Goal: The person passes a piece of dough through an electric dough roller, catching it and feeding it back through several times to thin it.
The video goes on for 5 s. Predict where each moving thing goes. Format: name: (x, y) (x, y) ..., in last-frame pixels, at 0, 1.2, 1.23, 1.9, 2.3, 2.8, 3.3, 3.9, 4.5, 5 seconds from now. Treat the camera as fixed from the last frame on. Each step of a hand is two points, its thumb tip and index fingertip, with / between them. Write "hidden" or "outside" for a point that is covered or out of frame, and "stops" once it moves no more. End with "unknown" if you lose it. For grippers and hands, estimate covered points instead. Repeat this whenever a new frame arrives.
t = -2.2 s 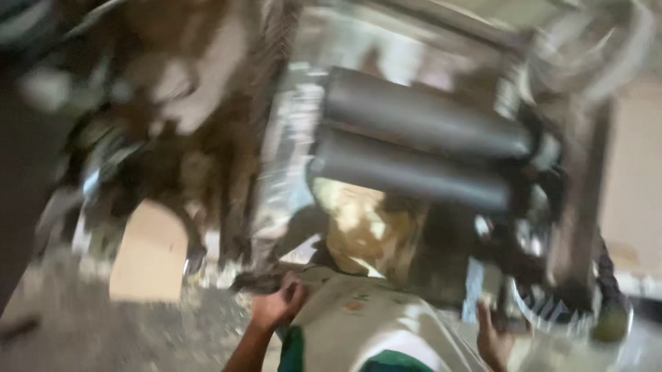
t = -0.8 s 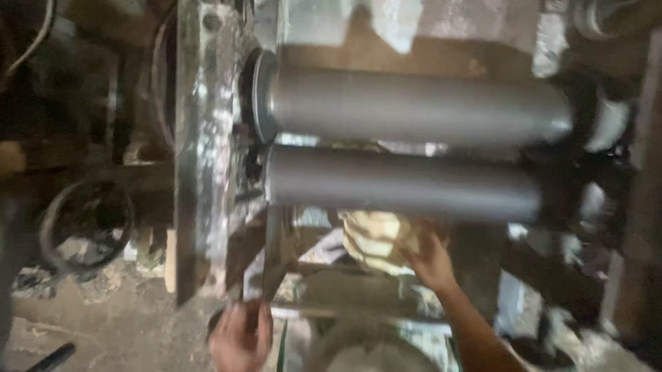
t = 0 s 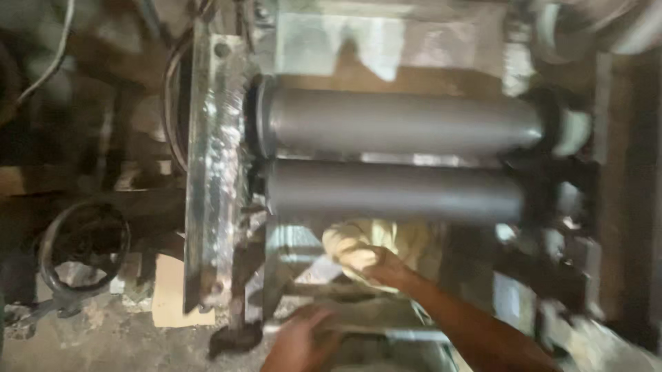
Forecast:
piece of pale dough: (370, 250) (378, 206) (376, 206) (380, 212) (369, 227) (390, 203) (393, 172) (393, 172) (375, 235) (422, 197)
left hand: (337, 336)/(334, 311) (338, 236)/(329, 233) (341, 234)/(331, 230) (344, 233)/(347, 228) (344, 238)/(355, 242) (345, 219)/(369, 209) (322, 248)/(318, 234) (332, 241)/(322, 233) (394, 279)/(393, 267) (441, 206)/(436, 217)
right hand: (372, 267)/(372, 248) (428, 236)/(403, 235) (433, 232)/(411, 230) (408, 241)/(393, 233) (407, 250)/(394, 241) (455, 218)/(421, 200) (452, 236)/(429, 226) (443, 200)/(444, 195) (387, 237)/(372, 228) (505, 351)/(543, 337)

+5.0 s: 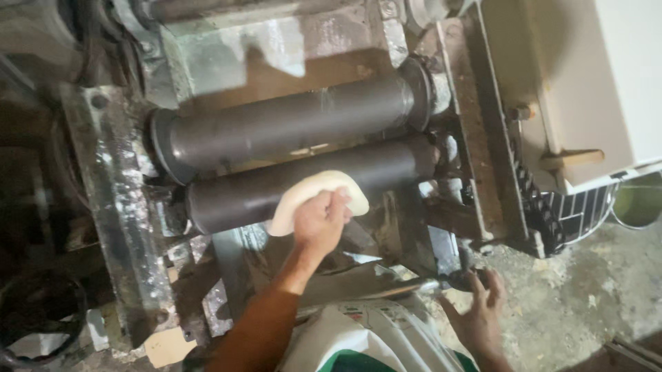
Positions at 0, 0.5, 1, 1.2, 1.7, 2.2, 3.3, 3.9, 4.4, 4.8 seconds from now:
piece of pale dough: (316, 192) (317, 195) (317, 195) (317, 193) (311, 191) (307, 188) (307, 192) (286, 204) (306, 194) (325, 193)
small dark adjustment handwheel: (468, 280) (482, 285) (476, 277) (472, 279) (467, 287) (470, 278) (457, 278) hidden hidden hidden
left hand: (344, 192)/(347, 201) (342, 191)/(347, 199) (342, 193)/(346, 198) (339, 188)/(344, 193) (336, 190)/(343, 194) (334, 188)/(341, 188) (338, 180)/(347, 197) (253, 222)/(265, 217) (241, 211)/(252, 199) (265, 203)/(277, 190)
right hand: (444, 296)/(468, 274) (497, 284)/(490, 271) (467, 274)/(487, 264) (500, 265)/(461, 260) (490, 280)/(459, 278) (453, 272)/(490, 266) (390, 246)/(391, 238) (329, 191)/(325, 193) (365, 197)/(358, 199) (369, 195)/(363, 196)

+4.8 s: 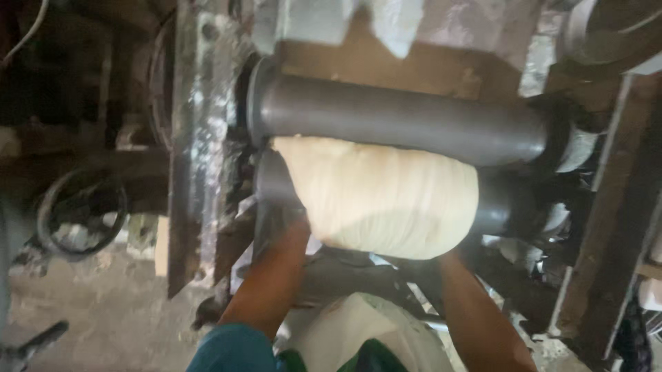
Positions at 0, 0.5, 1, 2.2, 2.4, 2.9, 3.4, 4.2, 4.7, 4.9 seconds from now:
piece of pale dough: (383, 196) (395, 192) (382, 194) (368, 169) (372, 181) (392, 188) (380, 194) (376, 198) (371, 219) (380, 198)
left hand: (317, 181)/(332, 172) (332, 179)/(348, 171) (331, 186)/(346, 179) (299, 188)/(309, 179) (302, 185)/(308, 175) (324, 180)/(335, 165) (310, 167)/(328, 160) (320, 210)/(340, 199) (281, 228)/(310, 200) (302, 228)/(290, 204)
right hand: (422, 211)/(414, 209) (409, 188)/(402, 186) (402, 187)/(398, 187) (396, 191)/(392, 191) (406, 200)/(401, 199) (415, 190)/(409, 189) (393, 191)/(389, 191) (404, 218)/(393, 214) (482, 250)/(445, 219) (472, 254)/(451, 235)

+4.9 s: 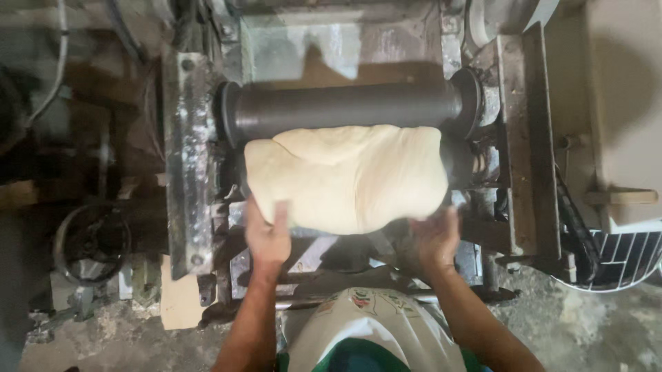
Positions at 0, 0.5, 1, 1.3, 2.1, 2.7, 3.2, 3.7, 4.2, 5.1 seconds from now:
piece of pale dough: (349, 178) (355, 183) (349, 173) (349, 177) (347, 176) (350, 174) (347, 177) (352, 168) (346, 184) (342, 158)
left hand: (285, 210)/(272, 193) (315, 190)/(323, 185) (316, 191)/(331, 184) (289, 207)/(309, 191) (317, 191)/(327, 185) (289, 221)/(286, 202) (322, 183)/(330, 178) (332, 212)/(334, 210) (322, 190)/(331, 184) (346, 238)/(330, 205)
right hand: (440, 214)/(421, 205) (386, 183)/(379, 186) (385, 187)/(371, 181) (425, 210)/(404, 202) (371, 188)/(361, 178) (443, 212)/(410, 202) (382, 180)/(370, 178) (383, 184)/(371, 177) (373, 196)/(363, 191) (420, 205)/(387, 199)

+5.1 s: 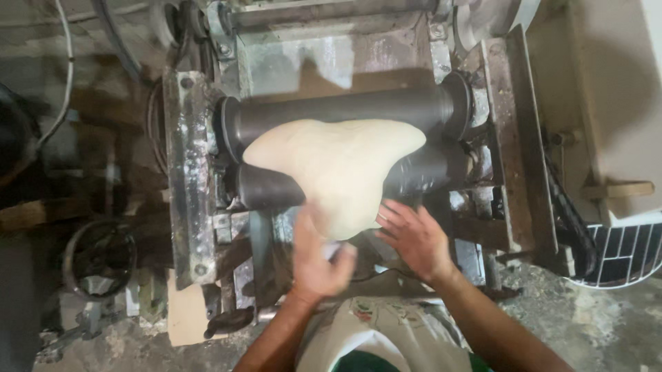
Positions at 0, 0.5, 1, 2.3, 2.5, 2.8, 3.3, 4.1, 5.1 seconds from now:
piece of pale dough: (339, 168) (351, 166) (337, 170) (342, 174) (343, 181) (349, 188) (357, 173) (366, 165) (356, 163)
left hand: (348, 247)/(329, 215) (361, 132)/(346, 95) (331, 205)/(332, 210) (309, 209)/(324, 204) (298, 238)/(296, 224) (320, 212)/(336, 212) (333, 211)/(339, 205) (299, 225)/(304, 201) (325, 228)/(327, 209)
right hand: (420, 211)/(387, 206) (416, 238)/(394, 213) (403, 229)/(381, 206) (398, 197)/(387, 193) (401, 214)/(390, 212) (385, 203)/(369, 197) (376, 193)/(366, 183) (405, 189)/(398, 188) (394, 202)/(381, 200)

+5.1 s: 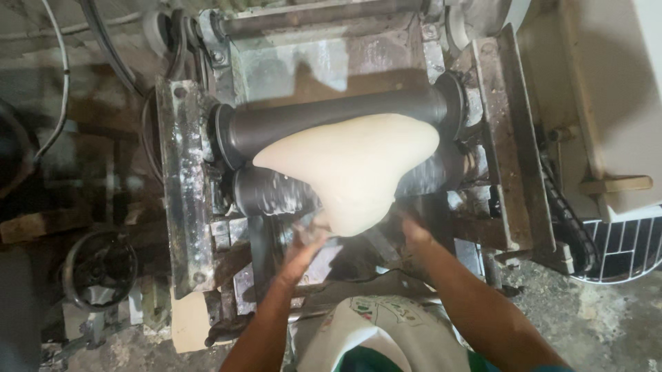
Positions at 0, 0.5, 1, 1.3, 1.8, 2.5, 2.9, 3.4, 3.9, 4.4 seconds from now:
piece of pale dough: (354, 165) (349, 172) (339, 180) (342, 175) (348, 170) (362, 173) (363, 186) (360, 186) (372, 191) (383, 178)
left hand: (324, 232)/(326, 213) (327, 221)/(331, 205) (348, 226)/(343, 207) (319, 240)/(304, 211) (339, 224)/(335, 208) (334, 223)/(331, 204) (344, 230)/(339, 203) (361, 237)/(340, 207) (354, 213)/(345, 194) (320, 289)/(320, 270)
right hand: (394, 203)/(380, 201) (378, 197)/(367, 193) (373, 192)/(359, 192) (396, 201)/(382, 199) (401, 200)/(389, 194) (391, 200)/(379, 194) (398, 207)/(378, 199) (374, 226)/(367, 208) (360, 215)/(354, 200) (396, 221)/(411, 204)

